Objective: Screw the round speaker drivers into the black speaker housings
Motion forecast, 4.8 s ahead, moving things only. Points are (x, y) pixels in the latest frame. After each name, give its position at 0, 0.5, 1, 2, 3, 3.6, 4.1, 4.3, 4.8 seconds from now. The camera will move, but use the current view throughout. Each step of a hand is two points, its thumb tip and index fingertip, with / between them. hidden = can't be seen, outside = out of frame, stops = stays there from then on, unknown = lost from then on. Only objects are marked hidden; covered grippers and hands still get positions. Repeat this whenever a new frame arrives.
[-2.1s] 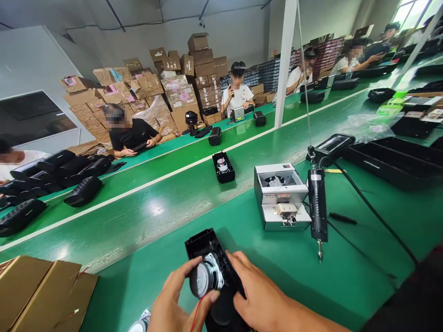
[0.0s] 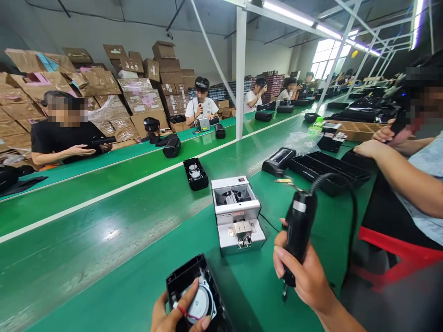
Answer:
black speaker housing: hidden hidden (216, 291) (216, 301) (216, 279) (214, 290) (217, 301) stops
round silver speaker driver: hidden hidden (211, 284) (211, 285) hidden (207, 273) (210, 285) stops
black electric screwdriver: (298, 235) (326, 216) (301, 224) (228, 203) (294, 182) (268, 184) (251, 184) (235, 192) (225, 200)
right hand: (279, 241)/(280, 229) (263, 219)/(290, 186) (246, 225)/(273, 190) (204, 232)/(214, 218) (268, 201)/(284, 171) (238, 210)/(249, 201) (223, 212)/(235, 183) (211, 221)/(218, 217) (201, 231)/(211, 218)

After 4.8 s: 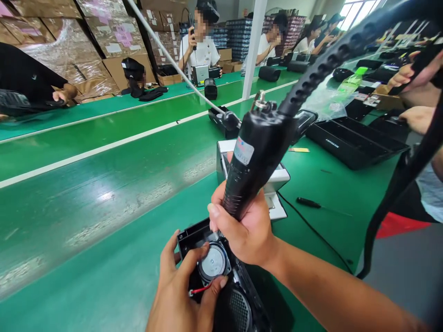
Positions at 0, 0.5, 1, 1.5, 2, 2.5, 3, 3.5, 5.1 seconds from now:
black speaker housing: (221, 279) (221, 282) (223, 280) (223, 284) (224, 288) (228, 291) (227, 294) (230, 298) (229, 325)
black electric screwdriver: (249, 166) (240, 165) (231, 189) (392, 160) (364, 175) (362, 308) (355, 283) (345, 282) (419, 246)
right hand: (206, 209)/(222, 192) (204, 214)/(216, 184) (202, 229)/(212, 202) (256, 210)/(271, 195) (281, 214)/(310, 188) (264, 290)/(312, 232) (259, 278)/(296, 225) (260, 282)/(300, 227) (334, 247)/(364, 202)

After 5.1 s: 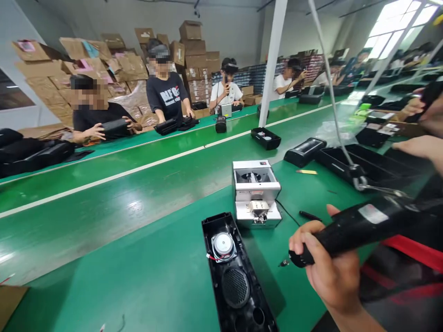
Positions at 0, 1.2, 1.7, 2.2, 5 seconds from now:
black speaker housing: (232, 272) hidden hidden (225, 252) hidden
round silver speaker driver: (223, 244) (223, 244) (223, 244) (216, 224) hidden
black electric screwdriver: (353, 229) (350, 228) (329, 224) (306, 165) (228, 191)
right hand: (303, 230)/(326, 203) (300, 236)/(317, 212) (291, 233)/(306, 206) (260, 190)/(272, 173) (218, 218)/(226, 201)

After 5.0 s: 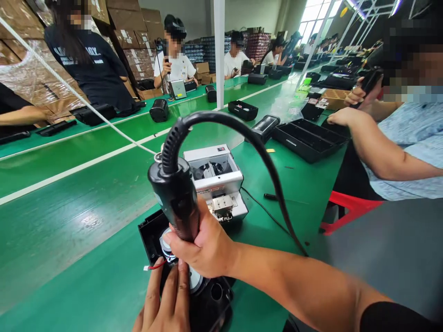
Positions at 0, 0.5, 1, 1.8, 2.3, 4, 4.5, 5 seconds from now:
round silver speaker driver: hidden (162, 247) (152, 257) (150, 260) (157, 256) (149, 262) (149, 264) (152, 267)
black electric screwdriver: (176, 198) (287, 163) (281, 310) (270, 249) (269, 245) outside (291, 314) (264, 287)
right hand: (163, 244)/(173, 216) (214, 200)/(224, 199) (221, 319)/(231, 325) (207, 288)/(214, 245) (198, 291)/(204, 279) unknown

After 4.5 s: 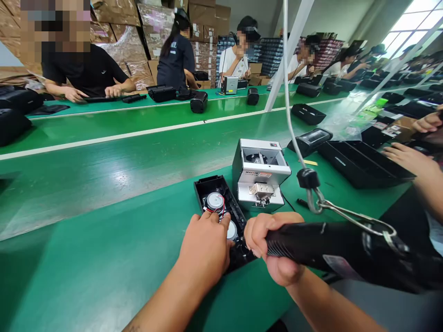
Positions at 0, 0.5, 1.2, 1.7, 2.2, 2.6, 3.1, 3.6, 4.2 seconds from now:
black speaker housing: (224, 223) (225, 224) (225, 224) (225, 222) (225, 224) (225, 223) (227, 221) (239, 226) (226, 222)
round silver speaker driver: (230, 231) (229, 231) (229, 231) (230, 230) (230, 231) (229, 231) (233, 227) (238, 226) (228, 228)
black electric screwdriver: (336, 251) (310, 237) (293, 212) (305, 205) (329, 229) (340, 217) outside (336, 220) (398, 152)
left hand: (227, 241)/(228, 215) (224, 240)/(229, 218) (222, 241)/(226, 232) (224, 241)/(226, 227) (225, 240)/(227, 223) (224, 238)/(230, 216) (245, 247)/(254, 248) (249, 192)/(255, 184) (246, 266)/(228, 224)
right hand: (294, 277)/(264, 232) (278, 266)/(261, 220) (301, 236)/(267, 187) (340, 218)/(265, 199) (297, 253)/(282, 215) (315, 237)/(294, 208) unknown

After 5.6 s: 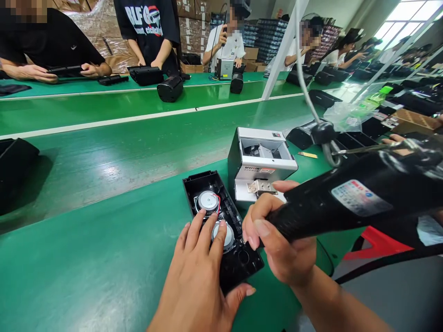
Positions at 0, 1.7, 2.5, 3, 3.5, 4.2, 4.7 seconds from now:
black speaker housing: (221, 231) (220, 232) (215, 254) (211, 268) stops
round silver speaker driver: (208, 202) (208, 203) (205, 253) (203, 295) stops
round silver speaker driver: (223, 235) (223, 240) (217, 245) stops
black electric screwdriver: (343, 198) (308, 218) hidden (331, 161) (367, 198) (332, 213) (274, 212)
left hand: (246, 284)/(226, 226) (180, 214)/(206, 210) unknown
right hand: (255, 220)/(274, 191) (244, 232)/(263, 210) unknown

